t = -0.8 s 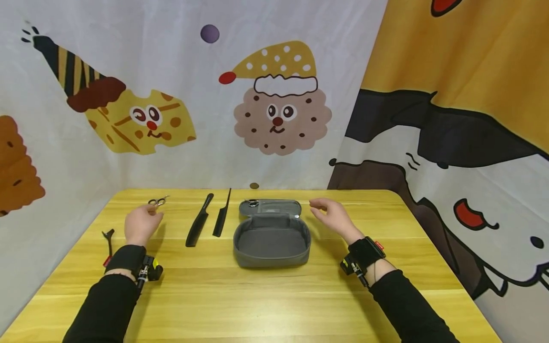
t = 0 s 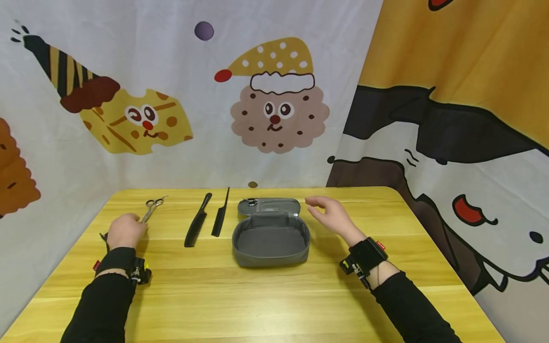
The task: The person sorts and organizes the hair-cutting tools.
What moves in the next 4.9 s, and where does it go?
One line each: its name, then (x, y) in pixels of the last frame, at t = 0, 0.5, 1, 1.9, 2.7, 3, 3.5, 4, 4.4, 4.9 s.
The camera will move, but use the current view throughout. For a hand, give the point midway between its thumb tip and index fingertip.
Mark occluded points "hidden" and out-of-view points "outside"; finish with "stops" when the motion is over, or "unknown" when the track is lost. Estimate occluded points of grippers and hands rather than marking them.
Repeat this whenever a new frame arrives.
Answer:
silver hair scissors: (148, 213) (148, 213) (148, 213) (151, 216) (160, 205) (172, 200) (201, 189) (235, 185) (257, 189) (266, 193)
left hand: (140, 224) (141, 230) (137, 229) (145, 235) (159, 220) (170, 215) (200, 205) (233, 204) (254, 209) (262, 214)
right hand: (308, 205) (304, 205) (294, 206) (292, 208) (284, 209) (277, 209) (271, 211) (267, 205) (265, 199) (265, 200)

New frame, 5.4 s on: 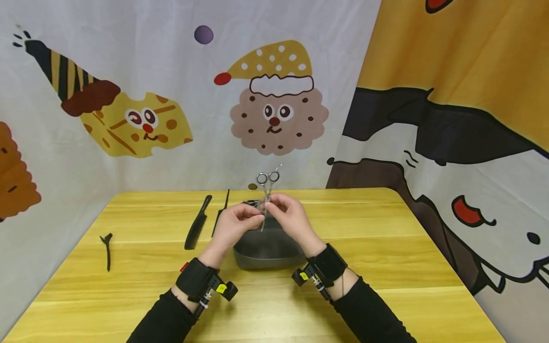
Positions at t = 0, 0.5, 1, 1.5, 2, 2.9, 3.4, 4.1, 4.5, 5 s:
silver hair scissors: (266, 197) (267, 202) (260, 203) (260, 212) (262, 213) (262, 216) (256, 212) (243, 209) (236, 208) (229, 208)
left hand: (262, 216) (248, 199) (249, 193) (250, 201) (251, 208) (247, 212) (241, 209) (223, 206) (217, 207) (210, 208)
right hand: (265, 204) (267, 209) (268, 215) (268, 219) (271, 218) (272, 219) (276, 209) (296, 200) (300, 202) (301, 208)

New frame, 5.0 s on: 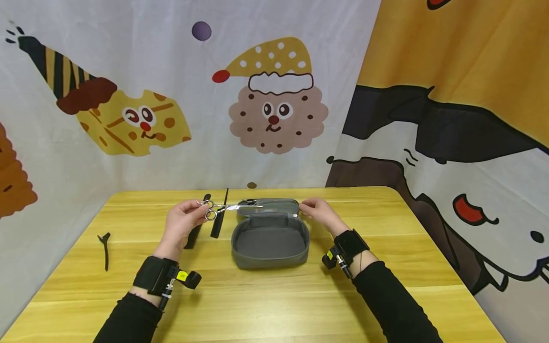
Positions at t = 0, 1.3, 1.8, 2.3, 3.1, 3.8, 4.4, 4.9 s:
silver hair scissors: (228, 208) (220, 210) (220, 210) (219, 208) (223, 208) (225, 208) (228, 208) (239, 208)
left hand: (208, 208) (200, 211) (200, 210) (199, 210) (202, 209) (205, 209) (211, 209) (221, 207)

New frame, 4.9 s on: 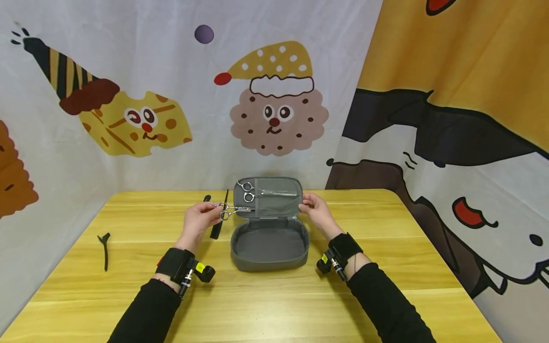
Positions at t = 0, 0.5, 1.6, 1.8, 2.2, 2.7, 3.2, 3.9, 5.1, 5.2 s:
silver hair scissors: (239, 210) (243, 209) (250, 209) (252, 210) (257, 210) stops
left hand: (221, 208) (226, 208) (233, 207) (235, 207) stops

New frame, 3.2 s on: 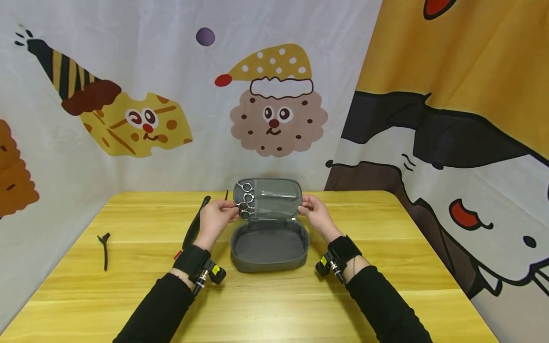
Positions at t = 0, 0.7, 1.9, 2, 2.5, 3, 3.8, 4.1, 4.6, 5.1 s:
left hand: (238, 208) (236, 209) (237, 210) (237, 210) (238, 211) (240, 213) (240, 215) (239, 215) (224, 215) (205, 215)

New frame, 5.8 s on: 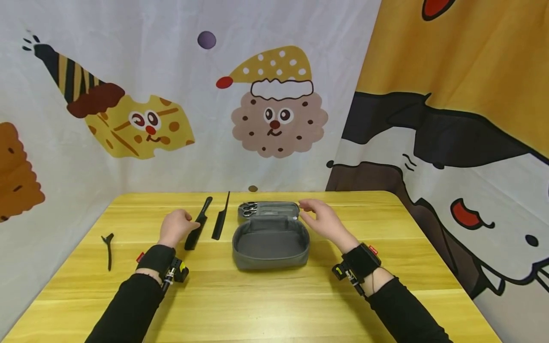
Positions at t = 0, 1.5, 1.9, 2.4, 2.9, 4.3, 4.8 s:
black wide comb with handle: (199, 224) (200, 220) (201, 219) (198, 216) (202, 193) (263, 203) (266, 204)
left hand: (193, 226) (199, 233) (199, 231) (196, 227) (203, 205) (262, 219) (260, 217)
right hand: (300, 208) (286, 214) (281, 214) (273, 214) (265, 215) (263, 208) (268, 206)

